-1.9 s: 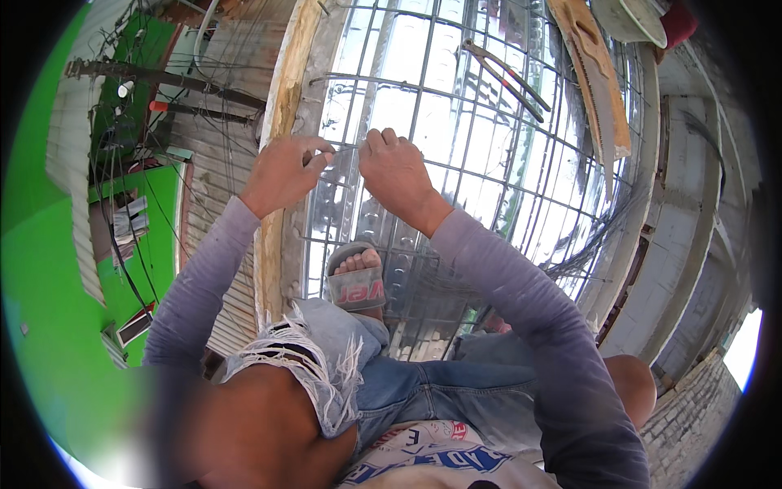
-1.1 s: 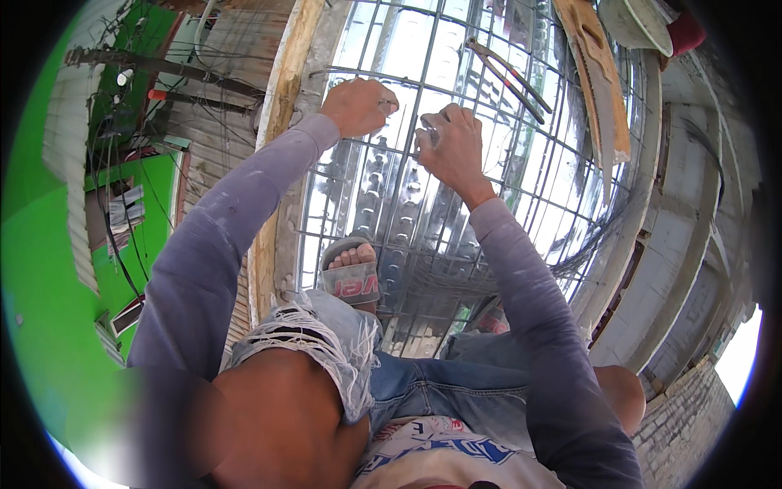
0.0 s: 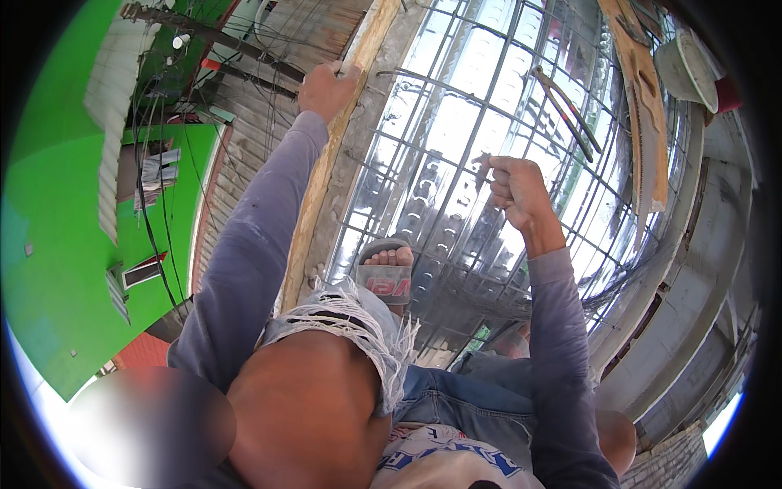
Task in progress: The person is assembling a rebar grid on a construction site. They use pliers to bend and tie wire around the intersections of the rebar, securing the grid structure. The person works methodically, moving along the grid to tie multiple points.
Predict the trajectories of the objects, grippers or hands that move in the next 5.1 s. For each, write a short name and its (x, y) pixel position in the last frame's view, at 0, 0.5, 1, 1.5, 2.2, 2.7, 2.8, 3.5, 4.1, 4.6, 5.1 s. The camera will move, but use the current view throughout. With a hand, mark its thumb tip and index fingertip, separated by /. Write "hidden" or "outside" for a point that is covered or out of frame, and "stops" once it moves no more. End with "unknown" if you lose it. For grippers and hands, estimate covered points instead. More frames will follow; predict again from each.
short tie wire: (484, 160) (485, 170) (528, 127) (483, 135) (468, 100) (487, 109) (486, 113) (502, 122) (450, 112) (448, 117) (469, 121)
left hand: (359, 68)/(344, 69) (373, 64)/(353, 57) (462, 119)/(454, 116) (486, 133)/(491, 126) (458, 94)/(456, 91) (365, 100)/(333, 118) (361, 99)/(330, 117) (357, 87)/(337, 93) (416, 104)/(409, 118) (432, 107)/(427, 122) (429, 110)/(424, 124)
right hand: (494, 162)/(485, 165) (498, 169)/(485, 171) (540, 123)/(529, 122) (488, 129)/(479, 133) (473, 103)/(470, 113) (488, 110)/(487, 133) (490, 112)/(487, 135) (510, 115)/(507, 129) (449, 114)/(455, 125) (463, 113)/(458, 109) (476, 123)/(481, 128)

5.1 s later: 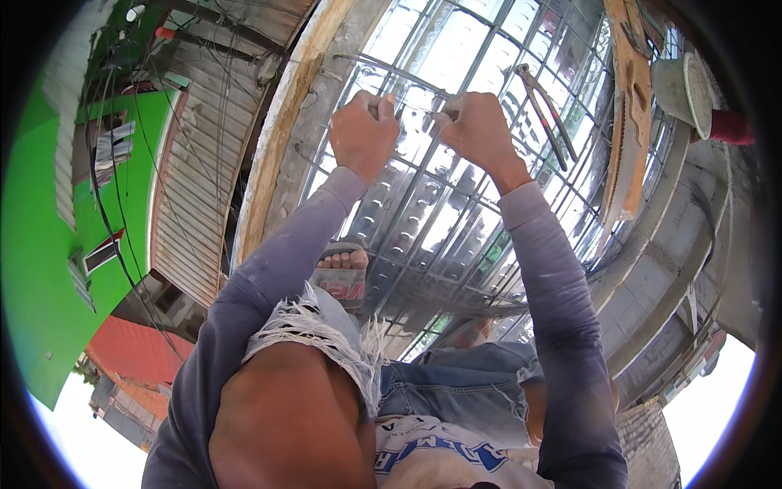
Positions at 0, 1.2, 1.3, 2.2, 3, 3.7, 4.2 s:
short tie wire: (435, 114) (429, 113) (428, 111) (456, 94) (448, 92) (460, 125) (458, 137)
left hand: (391, 101)/(383, 116) (420, 97)/(400, 98) (417, 94)/(397, 95) (451, 97)/(439, 100) (436, 104)/(430, 105) (450, 118)/(442, 112) (454, 123)/(450, 119)
right hand: (443, 118)/(448, 122) (433, 130)/(437, 123) (431, 128)/(436, 122) (466, 97)/(458, 98) (465, 80)/(458, 92) (491, 120)/(482, 121) (490, 134)/(481, 132)

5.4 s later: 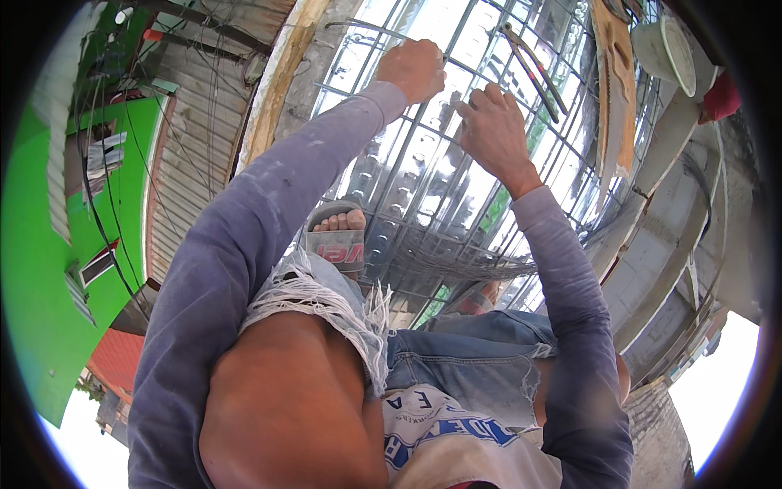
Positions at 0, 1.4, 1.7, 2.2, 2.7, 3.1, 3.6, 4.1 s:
short tie wire: (457, 105) (435, 113) (432, 112) (437, 121) (425, 83) (427, 66) (433, 52) (420, 73)
left hand: (440, 73)/(431, 75) (438, 71)/(430, 74) (408, 86)/(402, 79) (413, 87)/(411, 83) (414, 75)/(412, 87) (422, 54)/(409, 61) (427, 34)/(427, 44) (375, 12)/(386, 24)
right hand: (470, 121)/(462, 112) (440, 116)/(435, 114) (437, 111)/(428, 109) (453, 115)/(451, 106) (433, 85)/(438, 81) (430, 75)/(431, 76) (437, 61)/(440, 62) (426, 82)/(422, 78)

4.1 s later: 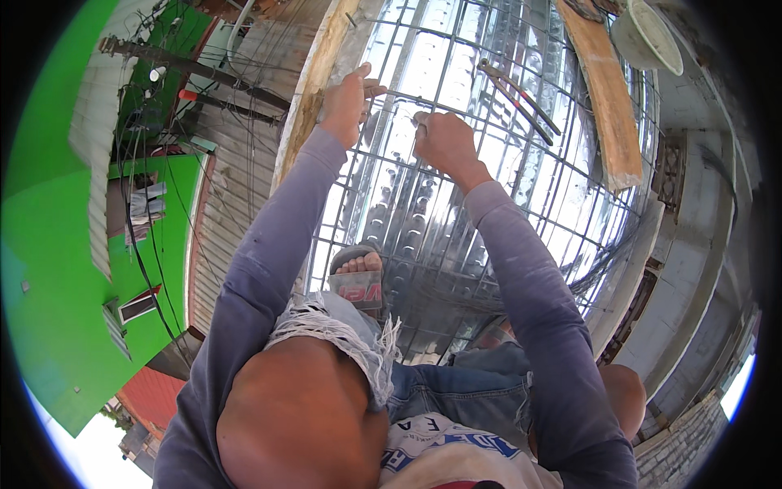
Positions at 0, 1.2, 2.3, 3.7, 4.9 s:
long pliers with red and black handles: (517, 98) (517, 98) (517, 98) (612, 380) (434, 443)
short tie wire: (419, 123) (410, 121) (465, 119) (437, 143) hidden
left hand: (368, 75)/(380, 84) (404, 100)/(390, 99) (306, 119)/(289, 136) (439, 150)/(433, 151) (564, 91)/(561, 85)
right hand: (424, 132)/(422, 128) (416, 129)/(412, 118) (463, 122)/(458, 123) (596, 401)/(606, 400) (430, 435)/(425, 443)

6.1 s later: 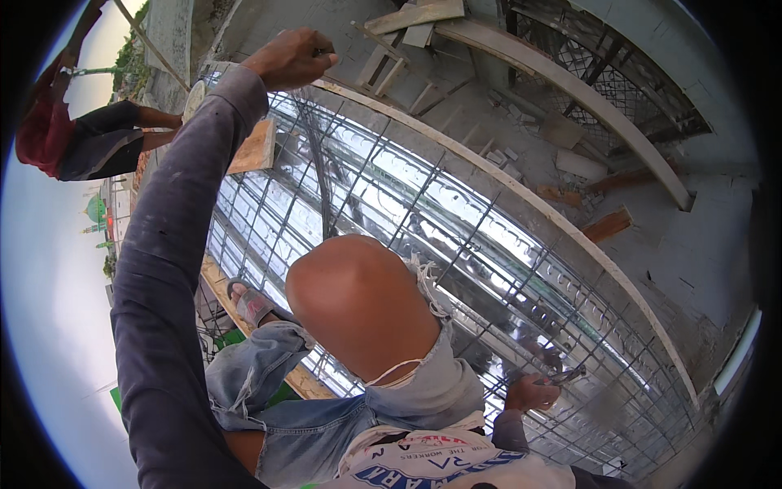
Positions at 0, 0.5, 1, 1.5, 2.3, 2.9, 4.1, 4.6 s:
long pliers with red and black handles: (556, 380) (555, 377) (553, 377) (512, 300) (453, 290) (490, 296) (515, 286) (511, 278)
short tie wire: (325, 51) (439, 95) hidden hidden hidden hidden hidden hidden
left hand: (336, 55)/(325, 57) (448, 115)/(442, 102) (506, 200)/(507, 178) (512, 201)/(507, 179) (506, 191)/(508, 182) (503, 185)/(504, 177) (503, 188)/(511, 184) (506, 194)/(506, 179)
right hand: (540, 374)/(552, 384) (535, 376)/(549, 383) (536, 377)/(548, 385) (495, 316)/(496, 322) (370, 345)/(390, 350) (428, 373)/(446, 364) (459, 373)/(474, 364) (462, 367)/(475, 359)

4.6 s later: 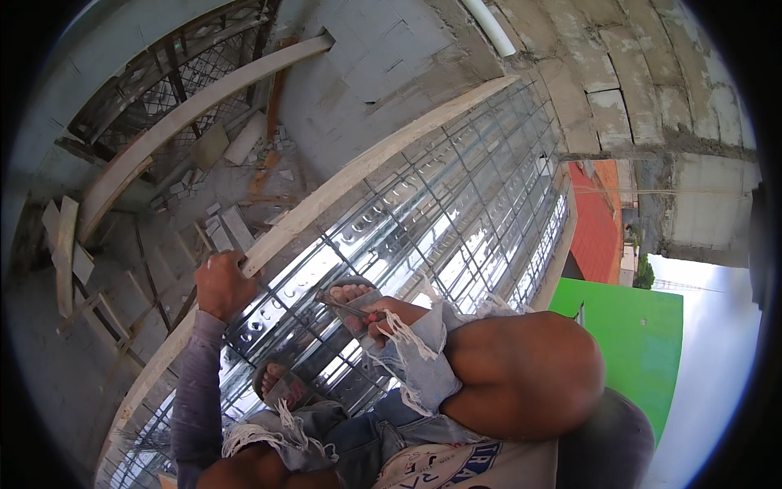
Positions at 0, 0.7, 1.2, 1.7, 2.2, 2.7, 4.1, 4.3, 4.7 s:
long pliers with red and black handles: (356, 312) (390, 322) (391, 320) (473, 207) (495, 174) (494, 167) (321, 240) (327, 237) (310, 245)
left hand: (258, 272)/(241, 265) (251, 270)/(233, 255) (242, 264)/(230, 249) (255, 268)/(234, 257) (249, 277)/(229, 265) (249, 272)/(228, 264) (192, 287)/(194, 270) (197, 288)/(195, 270) (186, 277)/(189, 287)
right hand: (445, 380)/(435, 361) (457, 408)/(448, 388) (424, 403)/(416, 384) (468, 224)/(467, 229) (489, 187)/(492, 182) (488, 181)/(488, 181) (334, 264)/(327, 243) (334, 264)/(329, 242) (337, 263)/(333, 239)

